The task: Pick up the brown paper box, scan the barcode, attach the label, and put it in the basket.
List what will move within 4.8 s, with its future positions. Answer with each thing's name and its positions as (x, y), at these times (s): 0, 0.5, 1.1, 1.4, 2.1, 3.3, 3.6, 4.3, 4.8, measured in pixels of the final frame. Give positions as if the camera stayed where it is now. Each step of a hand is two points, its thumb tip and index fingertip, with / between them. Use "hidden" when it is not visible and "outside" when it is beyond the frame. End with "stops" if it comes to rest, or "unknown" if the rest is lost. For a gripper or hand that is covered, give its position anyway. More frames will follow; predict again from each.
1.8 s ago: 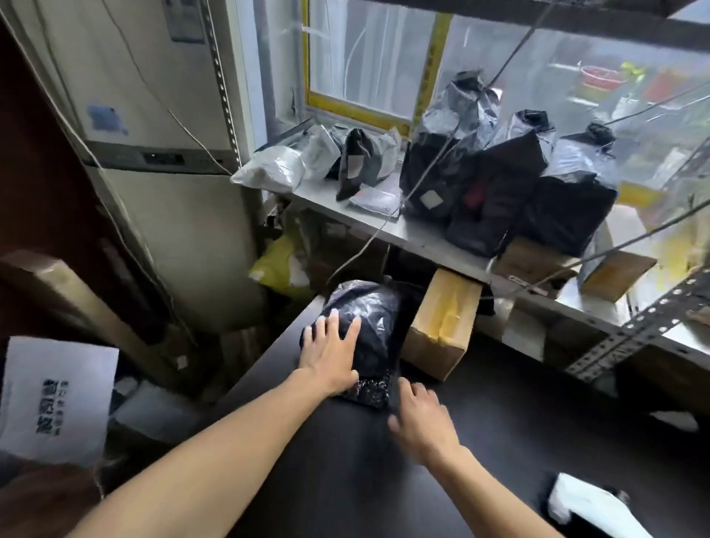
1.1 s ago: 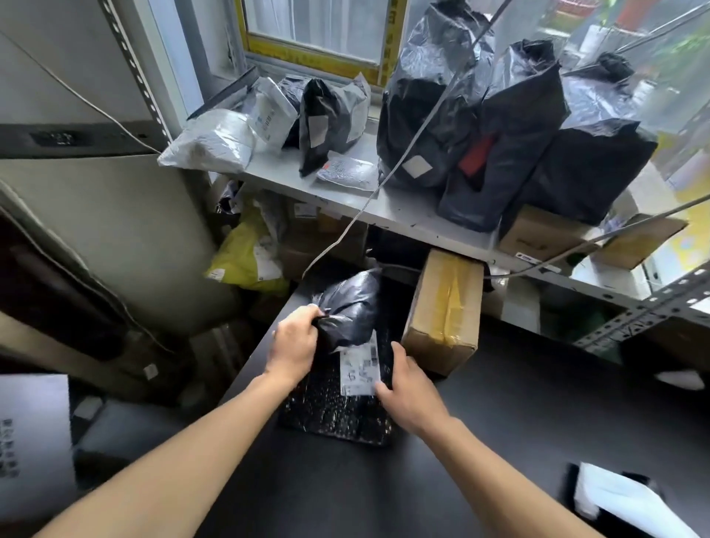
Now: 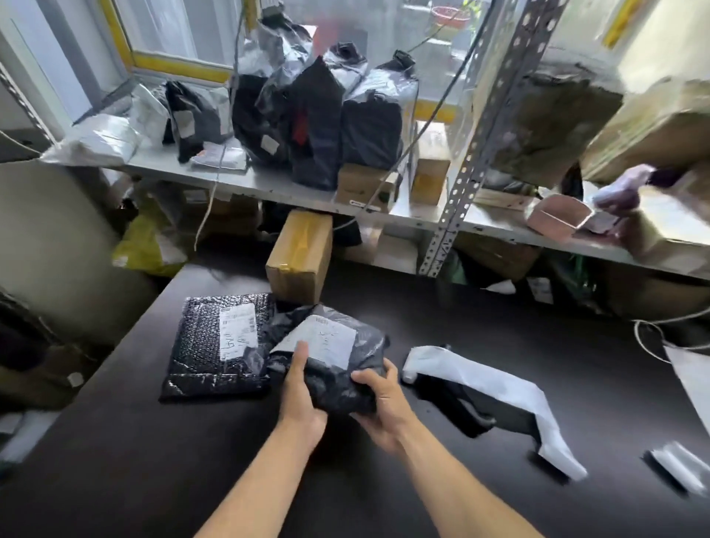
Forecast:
black plastic parcel bag: (326, 357) (371, 375) (384, 403) (357, 403) (319, 386) (343, 421) (358, 418) (354, 423) (354, 423)
black barcode scanner: (453, 402) (453, 402) (431, 389) (438, 420) (398, 414) (433, 432) (444, 441) stops
long white label strip: (505, 388) (505, 388) (505, 388) (505, 388) (505, 388) (505, 388) (505, 388) (436, 380) (446, 396)
left hand: (317, 340)/(333, 341) (398, 379)/(393, 375) (398, 412)/(398, 400) (368, 418)/(370, 401) (324, 410)/(307, 372) (339, 411)/(346, 413) (358, 406)/(361, 405) (401, 348)/(409, 369) (413, 347)/(400, 336)
right hand: (349, 376)/(365, 358) (403, 384)/(397, 381) (453, 406)/(455, 381) (445, 447)/(445, 421) (375, 448)/(388, 449) (421, 448)/(432, 436) (453, 382)/(462, 374) (422, 347)/(427, 343) (435, 356)/(443, 368)

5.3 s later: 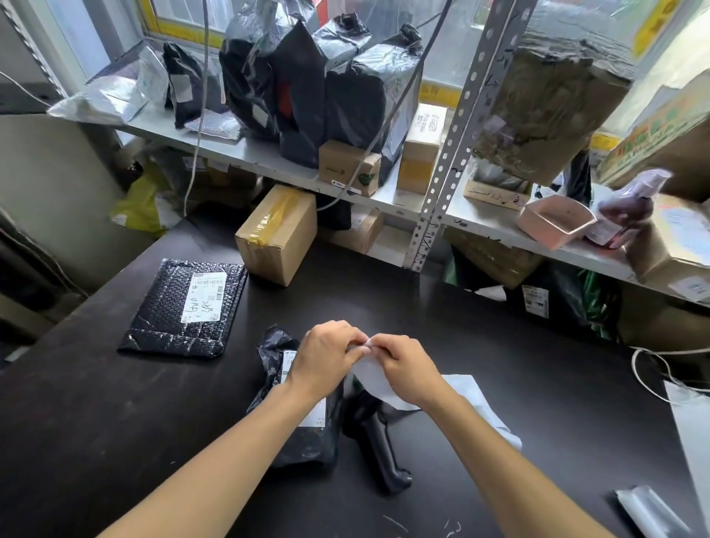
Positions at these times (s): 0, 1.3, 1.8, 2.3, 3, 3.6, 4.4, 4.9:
black plastic parcel bag: (297, 405) (297, 405) (302, 399) (291, 401) (408, 483) outside outside outside
long white label strip: (394, 390) (439, 381) stops
small white printed sticker: hidden (303, 381) (294, 426) (277, 438) outside hidden outside outside
left hand: (368, 347)/(366, 341) (298, 371)/(294, 361) (280, 414)/(271, 416) (267, 442)/(262, 419) outside/(376, 519) unknown
right hand: (375, 347)/(362, 356) (302, 367)/(311, 381) (313, 414)/(325, 413) (285, 441)/(315, 408) outside unknown

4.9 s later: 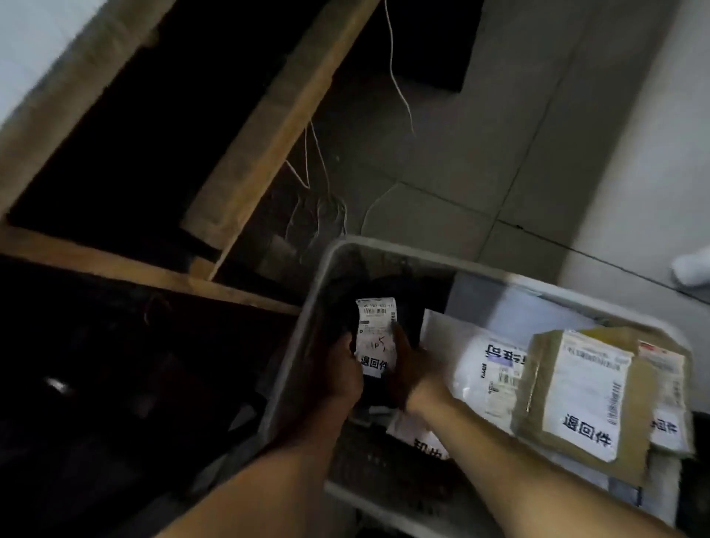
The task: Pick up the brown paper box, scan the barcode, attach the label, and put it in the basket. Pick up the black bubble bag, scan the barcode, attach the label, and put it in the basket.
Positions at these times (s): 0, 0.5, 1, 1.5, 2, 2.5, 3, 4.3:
black plastic parcel bag: (377, 335) (387, 338) outside hidden hidden hidden hidden hidden
left hand: (350, 338)/(368, 346) (366, 371)/(357, 324) outside/(477, 531) unknown
right hand: (387, 370)/(398, 323) (402, 386)/(404, 347) outside unknown

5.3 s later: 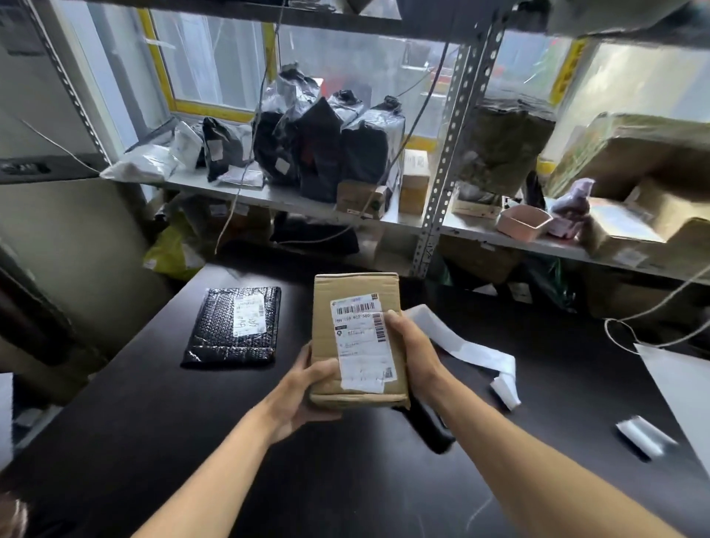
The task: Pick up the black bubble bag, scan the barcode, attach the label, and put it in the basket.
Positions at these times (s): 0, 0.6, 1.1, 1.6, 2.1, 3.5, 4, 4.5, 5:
brown cardboard box with yellow tape: (357, 338) (325, 340) (309, 326) (308, 321) (329, 360) (336, 355) stops
black barcode scanner: (430, 427) (400, 391) (387, 350) (385, 353) (406, 390) (414, 400) stops
long white label strip: (472, 352) (472, 352) (472, 352) (472, 352) (472, 352) (423, 355) (428, 391) (436, 406) (444, 416)
left hand: (341, 364)/(337, 344) (316, 365)/(296, 343) (319, 356)/(273, 327) (318, 353)/(274, 324) (312, 358)/(323, 375) (417, 310)/(409, 312) (451, 355)/(437, 321) (444, 360)/(443, 340) (459, 367)/(463, 358)
right hand: (384, 314)/(368, 318) (397, 400)/(406, 385) (371, 356)/(373, 354) (370, 359)/(370, 356) (390, 398)/(399, 385) (424, 313)/(422, 318) (444, 358)/(443, 360) (459, 366)/(456, 371) (467, 373)/(453, 375)

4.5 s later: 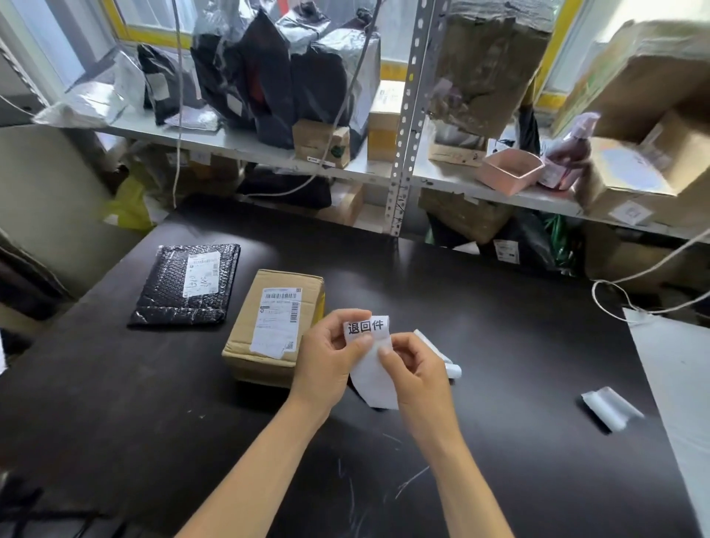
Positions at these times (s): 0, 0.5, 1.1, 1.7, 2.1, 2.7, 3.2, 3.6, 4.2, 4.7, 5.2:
brown cardboard box with yellow tape: (275, 327) (275, 327) (275, 327) (275, 327) (275, 327) (275, 327) (275, 327) (275, 327) (269, 324) (392, 321) outside
long white label strip: (377, 379) (382, 391) (372, 396) (390, 369) (430, 406) stops
small white printed sticker: (366, 327) (367, 340) (368, 357) (318, 338) (322, 330) (267, 347) (268, 345) (269, 356) (263, 356) (375, 372) outside
left hand: (369, 338)/(369, 315) (377, 350)/(384, 338) (362, 346)/(368, 348) (301, 338)/(309, 333) (322, 351)/(321, 344) (259, 334)/(262, 342) (266, 330)/(255, 341) (269, 343)/(252, 337) (259, 355)/(246, 313) (371, 377)/(363, 293) outside
right hand: (381, 347)/(376, 352) (386, 356)/(369, 357) (378, 357)/(364, 363) (414, 370)/(409, 388) (313, 340)/(318, 369) (278, 340)/(283, 367) (275, 334)/(288, 355) (277, 342)/(286, 361) (266, 352)/(293, 327) (386, 369)/(413, 340) outside

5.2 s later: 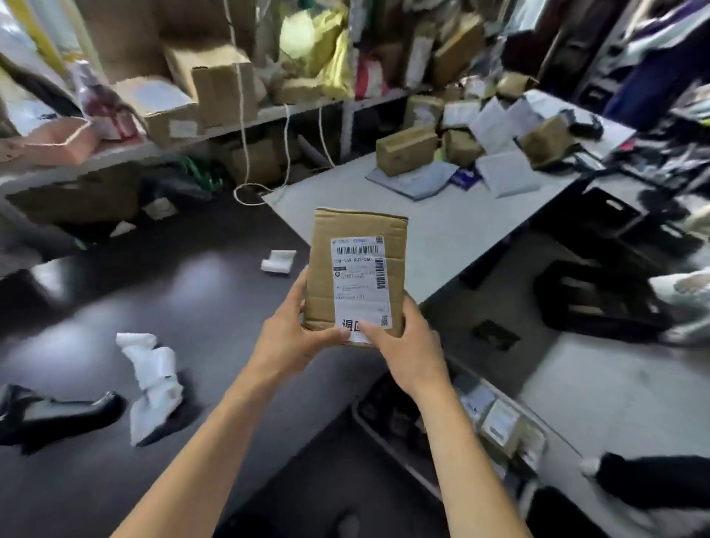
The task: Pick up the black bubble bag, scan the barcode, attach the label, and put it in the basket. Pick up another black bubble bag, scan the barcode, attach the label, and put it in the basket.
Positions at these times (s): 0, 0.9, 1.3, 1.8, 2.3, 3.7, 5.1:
brown cardboard box with yellow tape: (356, 276) (493, 356) (471, 400) (472, 396) (507, 390) hidden hidden
black barcode scanner: (53, 416) (53, 416) (53, 416) (53, 416) (53, 416) (53, 416) (33, 425)
small white printed sticker: (354, 326) (486, 379) (460, 420) (462, 413) (503, 400) hidden hidden
left hand: (355, 337)/(325, 265) (487, 380)/(476, 349) (458, 417)/(455, 391) (456, 405)/(452, 380) (497, 345)/(499, 316) outside outside
right hand: (362, 318)/(376, 291) (490, 372)/(500, 372) (469, 416)/(475, 418) (479, 417)/(491, 416) (513, 356)/(518, 328) outside outside

